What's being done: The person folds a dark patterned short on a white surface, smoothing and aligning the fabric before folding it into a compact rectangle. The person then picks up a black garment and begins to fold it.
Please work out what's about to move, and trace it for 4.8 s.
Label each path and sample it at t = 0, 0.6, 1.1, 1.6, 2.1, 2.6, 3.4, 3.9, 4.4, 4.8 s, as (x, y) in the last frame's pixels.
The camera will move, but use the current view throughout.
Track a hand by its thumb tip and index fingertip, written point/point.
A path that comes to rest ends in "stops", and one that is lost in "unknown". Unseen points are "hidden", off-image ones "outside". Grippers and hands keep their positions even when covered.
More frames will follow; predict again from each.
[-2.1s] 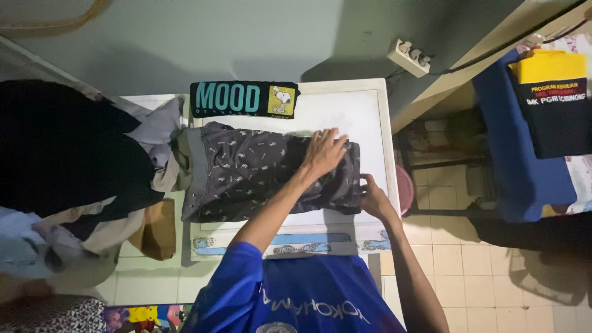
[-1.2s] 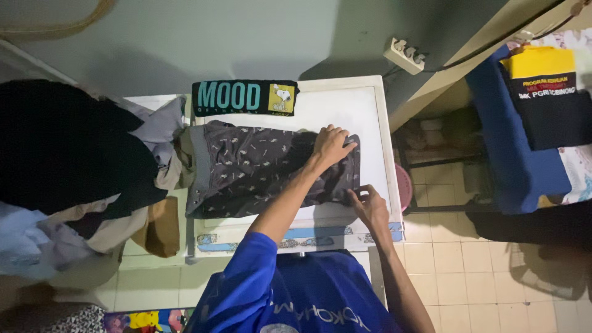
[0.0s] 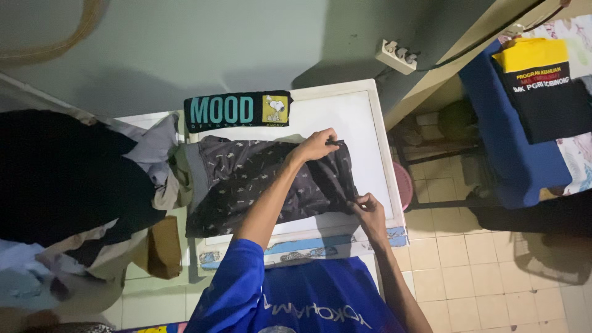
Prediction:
dark patterned shorts: (271, 183) (270, 183) (269, 186) (281, 187) (291, 184) (281, 182) (277, 185) stops
left hand: (338, 148)/(335, 138) (338, 147)/(334, 137) (342, 153)/(340, 139) (356, 148)/(357, 136) (317, 138)/(322, 135) (276, 146)/(284, 139) (288, 150)/(274, 137) (312, 203)/(295, 189) (311, 196)/(300, 189) (310, 201)/(301, 202)
right hand: (351, 202)/(357, 204) (352, 204)/(356, 199) (348, 210)/(358, 203) (373, 202)/(381, 196) (342, 212)/(347, 203) (310, 215)/(300, 202) (315, 162)/(315, 160) (286, 157)/(282, 144) (290, 154)/(289, 148) (295, 144)/(298, 134)

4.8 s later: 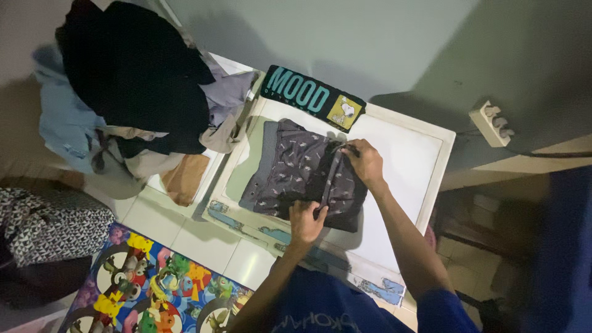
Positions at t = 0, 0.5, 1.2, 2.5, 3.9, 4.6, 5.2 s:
dark patterned shorts: (305, 176) (304, 176) (302, 177) (306, 178) (351, 188) (363, 190) (372, 186)
left hand: (327, 209)/(319, 206) (323, 212)/(316, 205) (343, 202)/(343, 184) (344, 226)/(359, 203) (355, 255)/(369, 224) (371, 235)/(364, 203) (353, 218)/(362, 192)
right hand: (343, 152)/(350, 145) (340, 152)/(348, 145) (346, 154)/(350, 140) (363, 174)/(371, 174) (382, 213)/(396, 199) (380, 219)/(389, 199) (363, 216)/(384, 200)

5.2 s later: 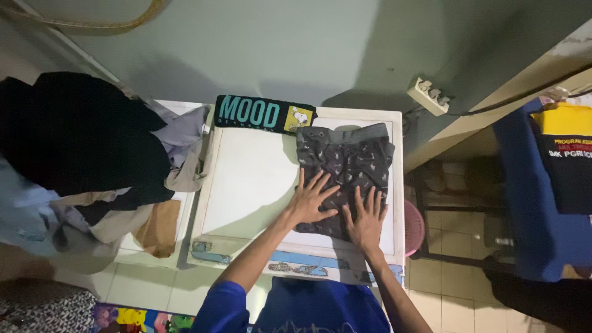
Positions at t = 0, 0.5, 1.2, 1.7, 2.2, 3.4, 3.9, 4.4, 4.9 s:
dark patterned shorts: (344, 178) (342, 177) (335, 180) (330, 181) (329, 180) (327, 180) (327, 183) (329, 177) (325, 177)
left hand: (337, 213)/(338, 186) (323, 196)/(326, 178) (324, 224)/(324, 204) (315, 222)/(313, 200) (310, 217)/(305, 194) (293, 192)/(291, 185) (294, 197)/(287, 178) (315, 224)/(315, 197) (300, 230)/(304, 211)
right hand: (345, 208)/(358, 187) (350, 208)/(356, 187) (342, 210)/(347, 189) (333, 211)/(340, 190) (336, 211)/(342, 193) (345, 210)/(350, 197) (349, 211)/(354, 197) (329, 224)/(336, 201) (328, 238)/(335, 212)

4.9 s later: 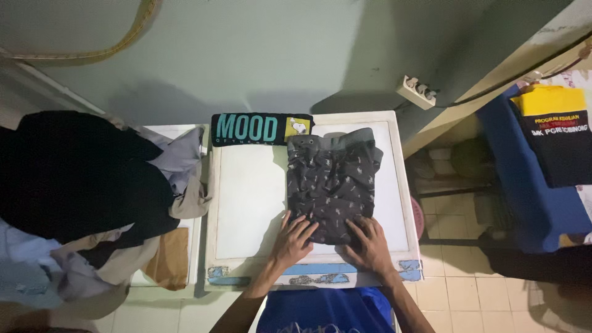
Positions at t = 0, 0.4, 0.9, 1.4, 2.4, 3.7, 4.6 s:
left hand: (313, 242)/(316, 223) (309, 242)/(312, 223) (307, 240)/(309, 227) (304, 215)/(301, 210) (311, 200)/(302, 190) (304, 193)/(295, 190) (341, 210)/(343, 194)
right hand: (344, 247)/(349, 220) (357, 232)/(356, 221) (370, 241)/(362, 227) (375, 219)/(372, 212) (340, 219)/(356, 214) (355, 204)/(359, 205) (343, 208)/(351, 190)

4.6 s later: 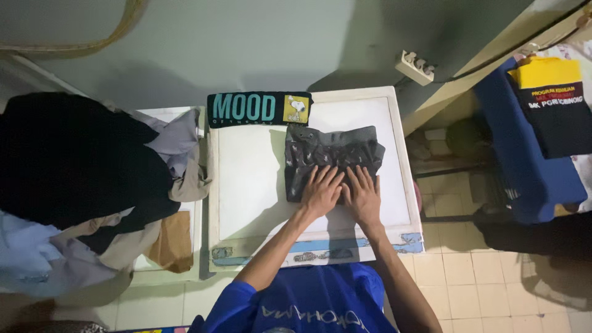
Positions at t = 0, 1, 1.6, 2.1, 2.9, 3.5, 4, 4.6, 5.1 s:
dark patterned shorts: (333, 164) (325, 179) (324, 180) (324, 179) (323, 179) (324, 178) (323, 181) stops
left hand: (341, 188)/(342, 173) (331, 204)/(322, 180) (331, 203)/(321, 181) (332, 202)/(321, 181) (332, 202)/(322, 178) (326, 198)/(323, 176) (317, 225)/(318, 199) (299, 221)/(306, 200) (291, 197)/(289, 185)
right hand: (343, 186)/(350, 168) (364, 170)/(377, 162) (364, 147)/(367, 152) (364, 155)/(368, 142) (356, 156)/(354, 150) (335, 206)/(335, 184) (347, 222)/(340, 193) (356, 226)/(349, 198) (363, 204)/(359, 189)

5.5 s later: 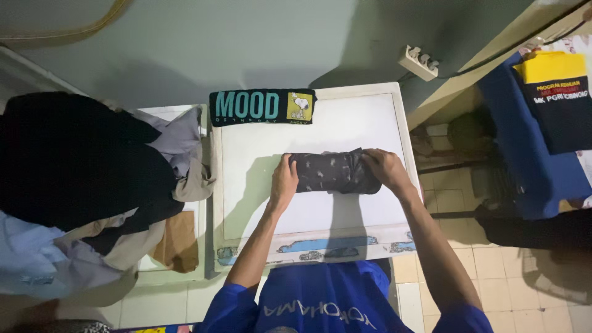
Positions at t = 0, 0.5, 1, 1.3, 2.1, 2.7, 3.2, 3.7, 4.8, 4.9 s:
dark patterned shorts: (334, 172) (334, 169) (329, 170) (328, 173) (328, 171) (330, 176) (332, 179) (330, 186) stops
left hand: (295, 161)/(291, 155) (301, 164)/(293, 150) (332, 168)/(325, 146) (324, 169)/(313, 150) (322, 165)/(312, 144) (296, 178)/(275, 161) (300, 175)/(282, 167) (298, 189)/(281, 180) (296, 193)/(277, 180) (293, 192)/(275, 178)
right hand: (365, 157)/(364, 151) (363, 154)/(371, 141) (338, 166)/(341, 149) (339, 165)/(340, 153) (343, 162)/(344, 152) (360, 175)/(389, 165) (364, 177)/(373, 182) (363, 181)/(374, 172) (358, 190)/(369, 174) (357, 190)/(369, 174)

